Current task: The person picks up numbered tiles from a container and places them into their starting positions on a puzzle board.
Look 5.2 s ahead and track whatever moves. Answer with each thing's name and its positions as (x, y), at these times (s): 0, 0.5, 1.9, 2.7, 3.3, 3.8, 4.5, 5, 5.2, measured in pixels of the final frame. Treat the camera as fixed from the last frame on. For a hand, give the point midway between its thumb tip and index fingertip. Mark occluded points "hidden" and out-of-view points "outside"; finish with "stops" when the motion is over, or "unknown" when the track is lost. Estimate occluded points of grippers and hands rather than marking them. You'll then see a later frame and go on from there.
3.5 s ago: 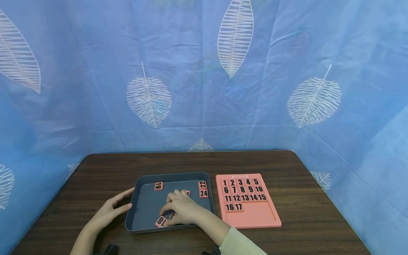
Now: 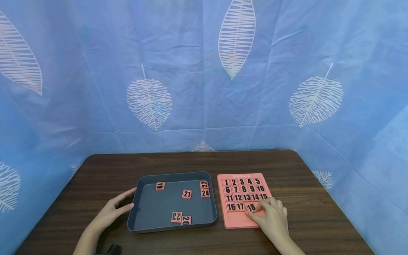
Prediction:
right hand: (255, 214) (255, 212) (197, 201) (165, 191) stops

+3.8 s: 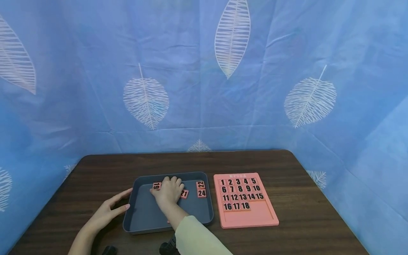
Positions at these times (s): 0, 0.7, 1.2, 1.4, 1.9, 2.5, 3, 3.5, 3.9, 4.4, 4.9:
pink tile numbered 19: (157, 186) (157, 186) (158, 185) (157, 187) (166, 194) (192, 203) (225, 205) (246, 204) (254, 205) stops
right hand: (161, 188) (161, 189) (162, 188) (162, 189) (170, 196) (198, 205) (229, 207) (250, 205) (257, 205) stops

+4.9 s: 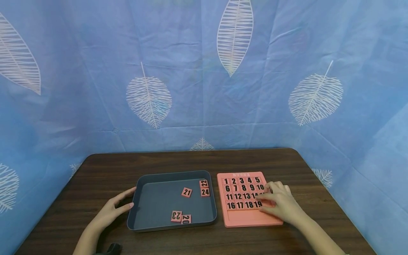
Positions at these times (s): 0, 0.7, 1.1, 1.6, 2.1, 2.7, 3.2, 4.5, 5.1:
pink tile numbered 20: (186, 219) (186, 219) (186, 219) (186, 219) (186, 219) (187, 216) (188, 215) (230, 210) (258, 207)
right hand: (261, 204) (232, 203) (213, 205) (195, 213) (191, 218) (192, 218) (193, 216) (234, 213) (262, 207)

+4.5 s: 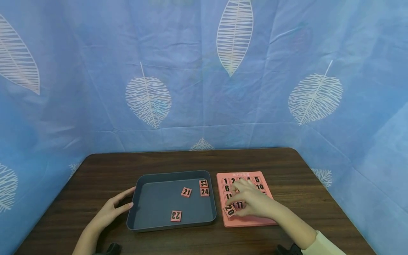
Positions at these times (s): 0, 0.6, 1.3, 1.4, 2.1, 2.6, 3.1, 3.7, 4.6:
pink tile numbered 20: (230, 210) (258, 207) (270, 204) (270, 204) (268, 203) stops
right hand: (234, 213) (261, 207) (273, 205) (273, 205) (269, 200) stops

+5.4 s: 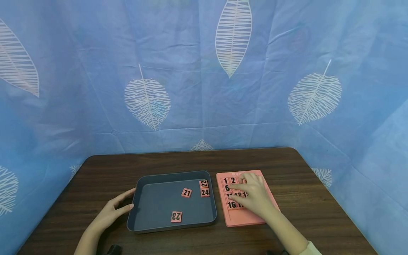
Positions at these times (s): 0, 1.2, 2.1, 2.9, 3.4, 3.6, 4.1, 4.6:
pink tile numbered 21: (186, 193) (186, 192) (187, 190) (212, 199) (229, 211) (235, 212) stops
right hand: (233, 194) (192, 193) (194, 192) (219, 200) (236, 212) (241, 213) (242, 214) (238, 214)

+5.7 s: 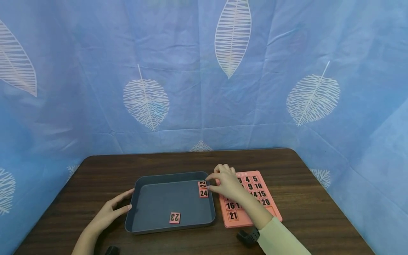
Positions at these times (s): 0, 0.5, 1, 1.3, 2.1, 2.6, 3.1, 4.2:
pink tile numbered 22: (202, 185) (202, 184) (202, 184) (202, 184) (200, 182) (206, 182) (221, 187) (245, 212)
right hand: (211, 185) (206, 183) (207, 184) (206, 186) (206, 185) (212, 186) (227, 192) (250, 218)

